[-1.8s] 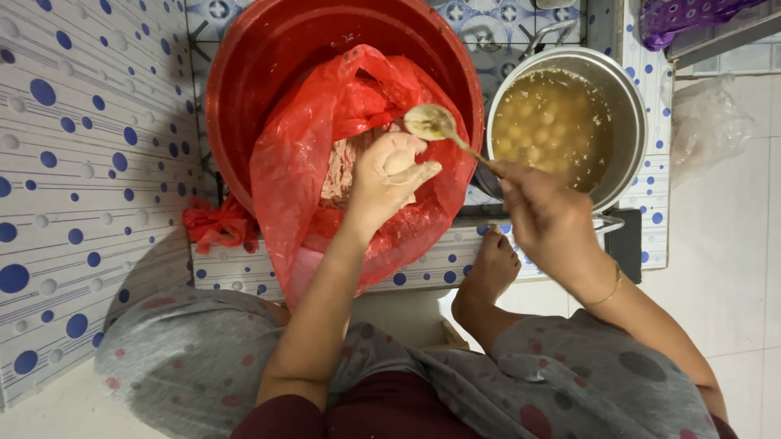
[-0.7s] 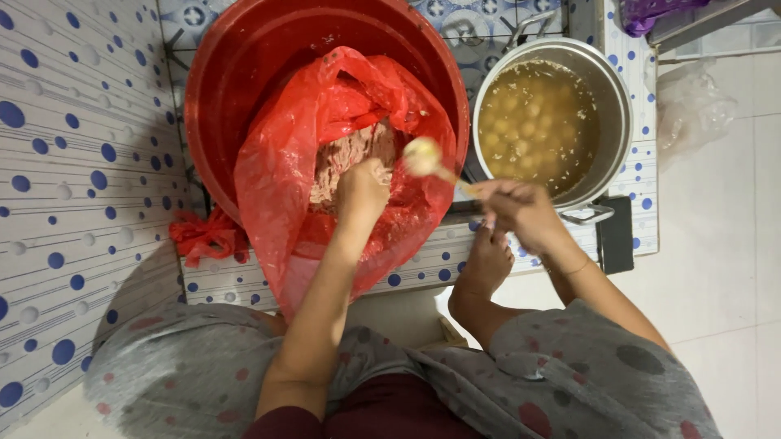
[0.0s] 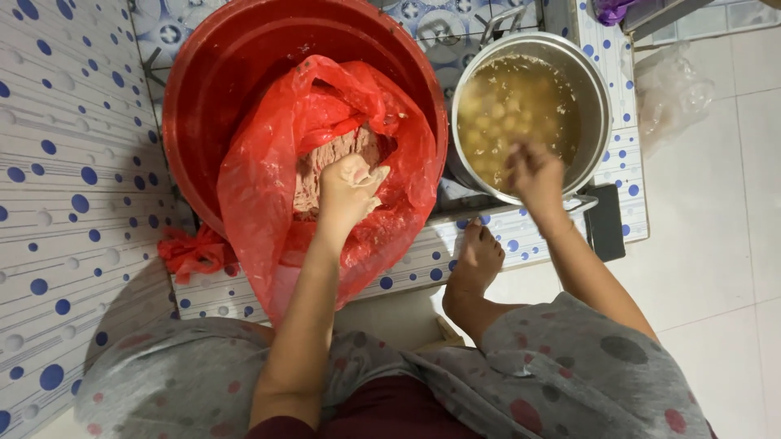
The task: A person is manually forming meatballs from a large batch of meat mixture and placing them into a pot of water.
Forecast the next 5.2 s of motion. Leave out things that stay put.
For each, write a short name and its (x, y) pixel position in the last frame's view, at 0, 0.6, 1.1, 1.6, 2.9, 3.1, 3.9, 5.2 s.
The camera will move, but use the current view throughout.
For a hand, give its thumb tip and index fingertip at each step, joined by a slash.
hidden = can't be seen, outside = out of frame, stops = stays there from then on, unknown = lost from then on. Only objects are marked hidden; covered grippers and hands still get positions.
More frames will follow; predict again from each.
gold metal spoon: (503, 124) (417, 202) (432, 193) (430, 186) (424, 190) (424, 190) (425, 186) (394, 186)
left hand: (382, 170)/(369, 183) (407, 180)/(406, 173) (323, 150)/(312, 149) (353, 146)/(356, 169) (383, 180)/(375, 169) (383, 173)/(369, 168) (384, 169)/(368, 170) (366, 188)/(371, 184)
right hand: (514, 151)/(510, 141) (454, 202)/(441, 201) (471, 208)/(457, 204) (471, 206)/(458, 201) (467, 208)/(453, 203) (467, 208)/(453, 203) (466, 202)/(454, 196) (438, 203)/(422, 198)

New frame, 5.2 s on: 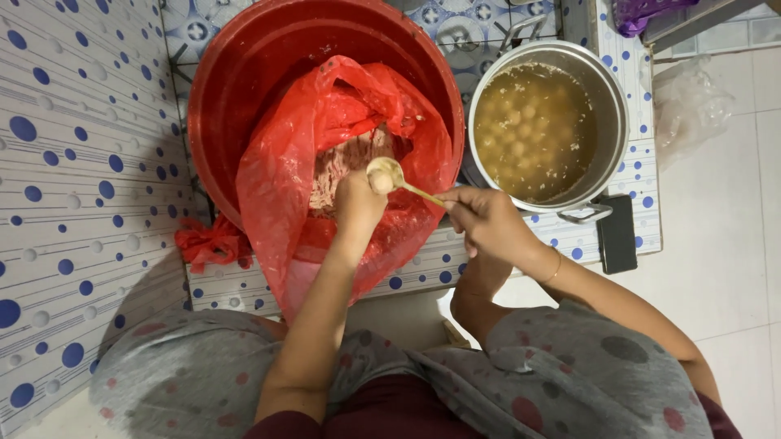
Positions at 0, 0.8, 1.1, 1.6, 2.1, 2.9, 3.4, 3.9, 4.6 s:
gold metal spoon: (410, 188) (541, 126) (509, 153) (556, 128) (575, 123) (550, 124) (556, 143) (560, 144) (422, 198)
pale meatball: (381, 182) (509, 126) (509, 126) hidden hidden hidden hidden hidden hidden
left hand: (380, 190)/(385, 186) (386, 183)/(381, 187) (389, 183)/(382, 188) (383, 183)/(377, 187) (381, 183)/(375, 187) (378, 178)/(370, 188) (379, 174)/(369, 186) (385, 180)/(371, 192) (370, 172)/(340, 200)
right hand: (452, 207)/(437, 201) (550, 148)/(548, 138) (528, 166)/(521, 160) (577, 151)/(575, 145) (582, 164)/(588, 155) (575, 161)/(569, 146) (568, 181)/(567, 170) (582, 172)/(576, 164) (463, 223)/(448, 213)

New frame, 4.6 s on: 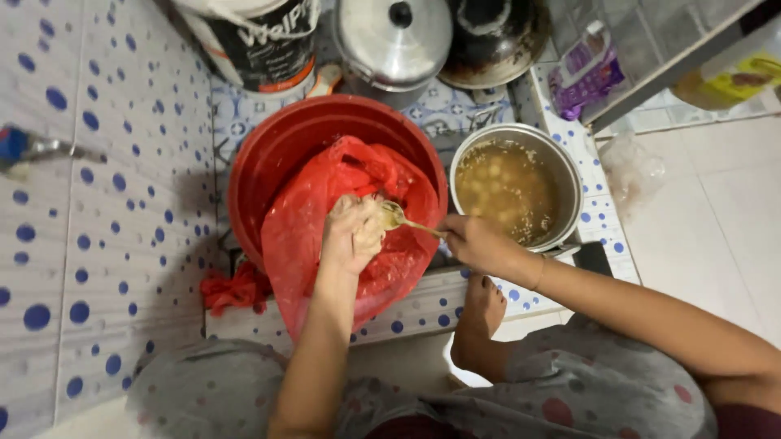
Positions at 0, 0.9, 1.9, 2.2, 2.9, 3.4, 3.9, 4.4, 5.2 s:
gold metal spoon: (411, 224) (395, 226) (384, 210) (397, 212) (414, 169) stops
left hand: (370, 202)/(348, 225) (358, 195)/(354, 203) (330, 189)/(354, 190) (336, 191)/(364, 197) (390, 204)/(371, 212) (378, 199)/(376, 205) (403, 211)/(382, 218) (402, 211)/(388, 204) (400, 211)/(388, 205)
right hand: (444, 241)/(433, 237) (421, 242)/(410, 236) (428, 227)/(404, 214) (444, 229)/(422, 216) (455, 194)/(441, 186) stops

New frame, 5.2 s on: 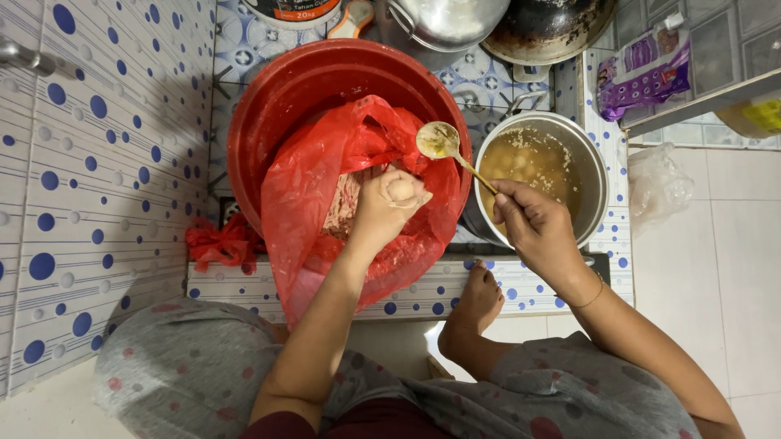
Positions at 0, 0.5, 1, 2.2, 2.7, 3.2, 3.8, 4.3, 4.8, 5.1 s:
gold metal spoon: (460, 160) (460, 162) (458, 163) (427, 209) (519, 198) (515, 205) (527, 203) (533, 203) (531, 204) (529, 198)
pale meatball: (400, 189) (399, 188) (398, 187) (400, 201) (503, 186) hidden hidden hidden hidden hidden
left hand: (431, 198)/(418, 189) (432, 189)/(424, 191) (442, 197)/(419, 202) (394, 204)/(397, 207) (387, 208)/(388, 209) (385, 221)/(377, 221) (385, 199)/(384, 178) (373, 182)/(376, 167) (363, 193)/(369, 168) (364, 193)/(371, 167)
right hand: (502, 197)/(489, 187) (502, 196)/(489, 188) (501, 198)/(487, 190) (464, 228)/(453, 227) (532, 217)/(527, 209) (532, 221)/(526, 213) (544, 223)/(539, 217) stops

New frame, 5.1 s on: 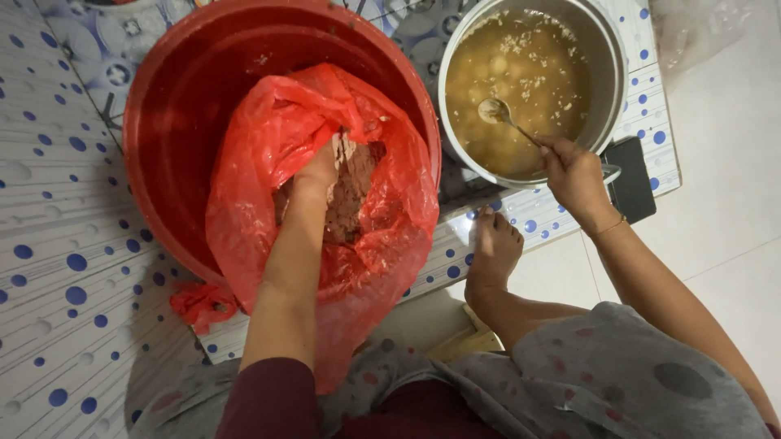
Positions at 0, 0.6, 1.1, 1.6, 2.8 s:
gold metal spoon: (512, 124) (511, 129) (523, 110) (511, 109) (420, 197)
handful of meat paste: hidden (325, 167) (346, 195) (305, 216) (332, 237)
left hand: (329, 172)/(323, 140) (336, 195)/(334, 179) (369, 212)/(360, 188) (264, 197)/(277, 190) (320, 202)/(333, 220)
right hand: (545, 148)/(538, 141) (540, 152)/(532, 144) (550, 140)/(542, 133) (553, 144)/(539, 132) (460, 216)/(448, 206)

